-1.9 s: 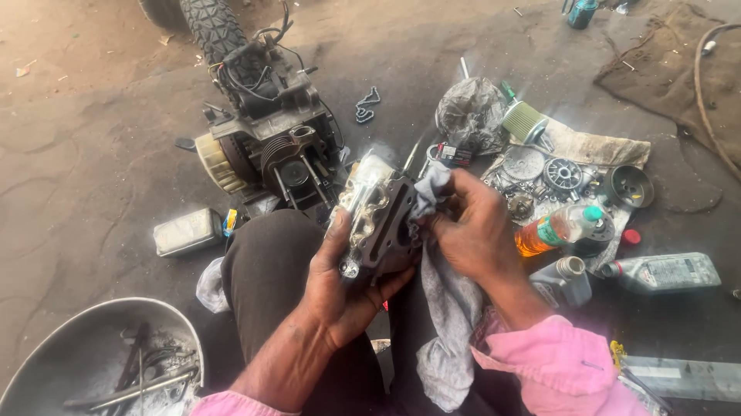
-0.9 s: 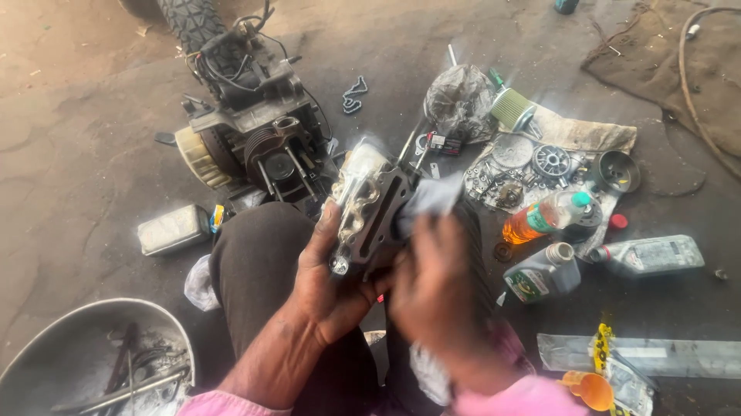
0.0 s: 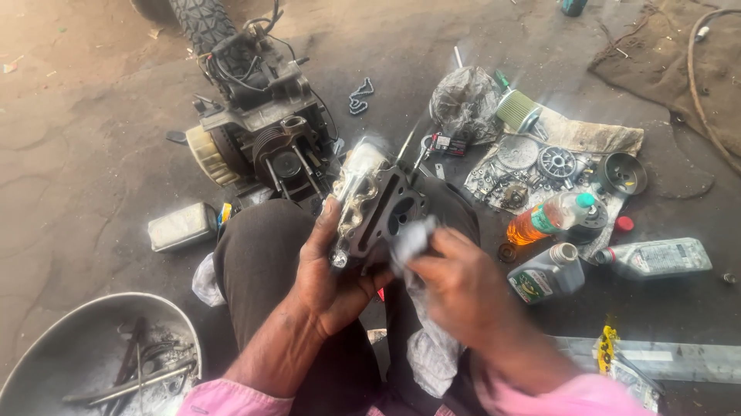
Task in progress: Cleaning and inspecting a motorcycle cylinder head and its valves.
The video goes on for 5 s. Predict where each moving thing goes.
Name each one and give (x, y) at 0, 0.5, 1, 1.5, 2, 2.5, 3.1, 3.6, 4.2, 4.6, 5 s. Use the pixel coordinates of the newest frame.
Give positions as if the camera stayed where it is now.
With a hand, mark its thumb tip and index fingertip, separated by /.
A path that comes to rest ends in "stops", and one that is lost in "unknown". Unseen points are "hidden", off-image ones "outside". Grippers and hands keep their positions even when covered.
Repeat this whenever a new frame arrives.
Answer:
grey cloth rag: (426, 312) (412, 238) (419, 304) (427, 297) (431, 297) (430, 293) (433, 293) (448, 266) (392, 277) (438, 286) (418, 332)
right hand: (432, 259)/(416, 243) (402, 249)/(401, 226) (408, 255)/(399, 238) (406, 218)/(418, 198) (412, 205)/(420, 187) (422, 205)/(423, 186) (402, 212)/(426, 195) (454, 185)/(460, 171) (409, 273)/(411, 243) (466, 215)/(447, 212) (412, 251)/(409, 232)

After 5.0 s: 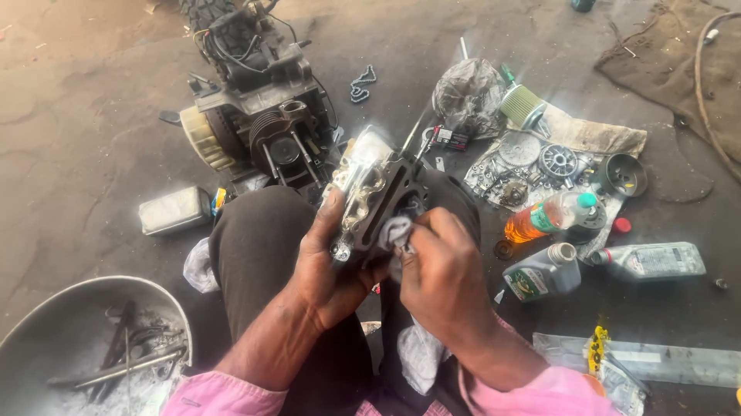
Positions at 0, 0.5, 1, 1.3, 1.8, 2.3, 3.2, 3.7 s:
metal cylinder head: (374, 194) (355, 197) (344, 194) (357, 200) (366, 206) (417, 240) (399, 254) (399, 254)
grey cloth rag: (413, 324) (455, 358) (347, 242) (400, 280) (406, 284) (419, 372) (465, 357) (336, 380)
left hand: (327, 193)/(382, 199) (281, 198)/(386, 192) (259, 206)/(358, 190) (270, 214)/(365, 197) (296, 233)/(366, 207) (411, 312)/(343, 181) (375, 363)/(312, 255) (309, 390)/(324, 362)
right hand: (409, 242)/(407, 223) (461, 367)/(448, 352) (365, 256)/(354, 225) (390, 222)/(400, 208) (409, 230)/(418, 211) (440, 380)/(436, 342) (425, 383)/(438, 377) (370, 399)/(351, 372)

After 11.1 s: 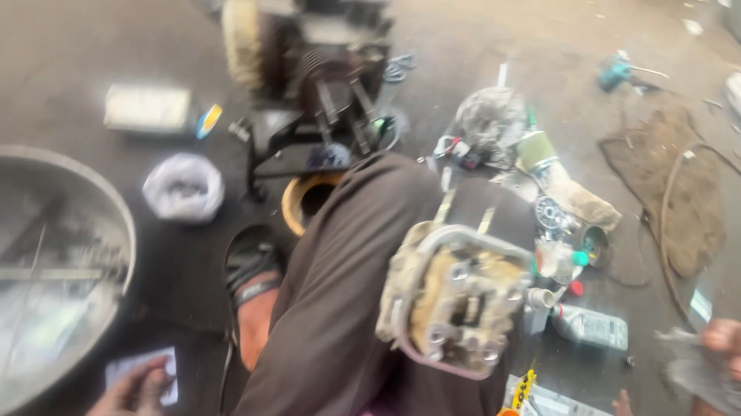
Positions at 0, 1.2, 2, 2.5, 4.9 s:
coiled valve spring: hidden (598, 321) (502, 264) stops
left hand: (163, 364)/(163, 358) (469, 331)/(473, 324) (385, 292)/(384, 272) (474, 357)/(469, 335) (118, 379)/(101, 384)
right hand: (729, 407)/(707, 394) (566, 334)/(573, 297) (548, 285)/(541, 253) (528, 363)/(533, 348) unknown

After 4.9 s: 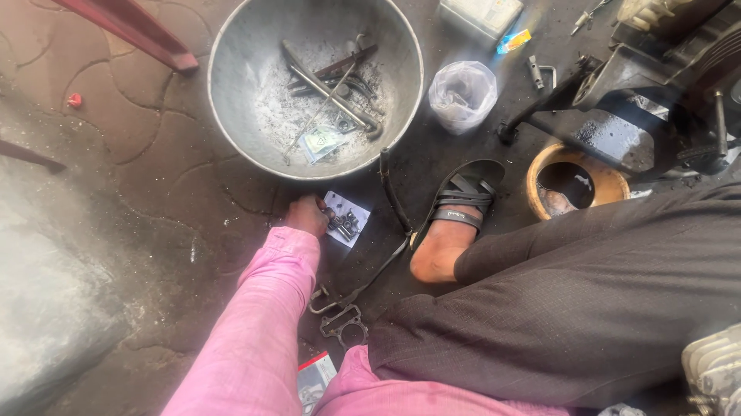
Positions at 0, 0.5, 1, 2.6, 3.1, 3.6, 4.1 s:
small metal valve retainer: hidden hidden hidden hidden outside (667, 364) (676, 361)
left hand: (332, 213)/(321, 207) (331, 203)/(330, 199) (333, 212)/(331, 211) outside outside/(690, 402) (665, 357)/(663, 346) (672, 361)/(671, 347)

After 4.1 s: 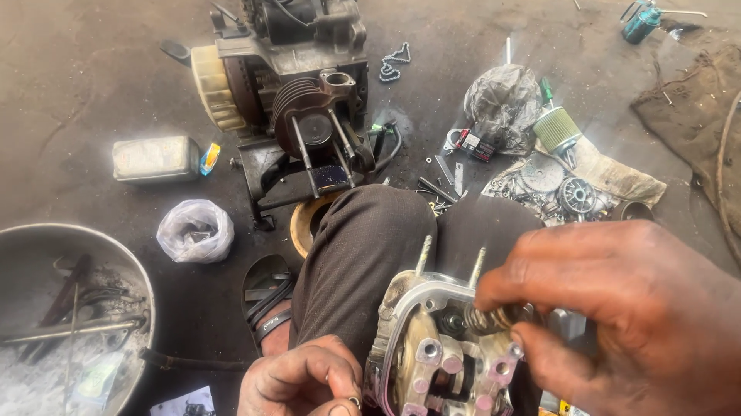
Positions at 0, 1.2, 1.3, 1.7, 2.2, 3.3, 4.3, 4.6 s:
coiled valve spring: (496, 314) (475, 276) (475, 273) (471, 289) (466, 295) (462, 300) (464, 326) (464, 326)
small metal valve retainer: (354, 402) (367, 392) (369, 386) (358, 377) (352, 368) (362, 369) (345, 370) (347, 377)
left hand: (351, 405)/(346, 392) (363, 398)/(363, 396) (367, 392)/(369, 389) (359, 379)/(359, 371) (349, 369)/(352, 365) (357, 373)/(358, 369) (343, 375)/(343, 369) (345, 387)/(343, 377)
right hand: (534, 332)/(492, 301) (507, 291)/(474, 279) (507, 286)/(475, 278) (501, 297)/(465, 288) (485, 318)/(455, 295) (480, 305)/(466, 283) (556, 389)/(537, 353) (564, 410)/(542, 377)

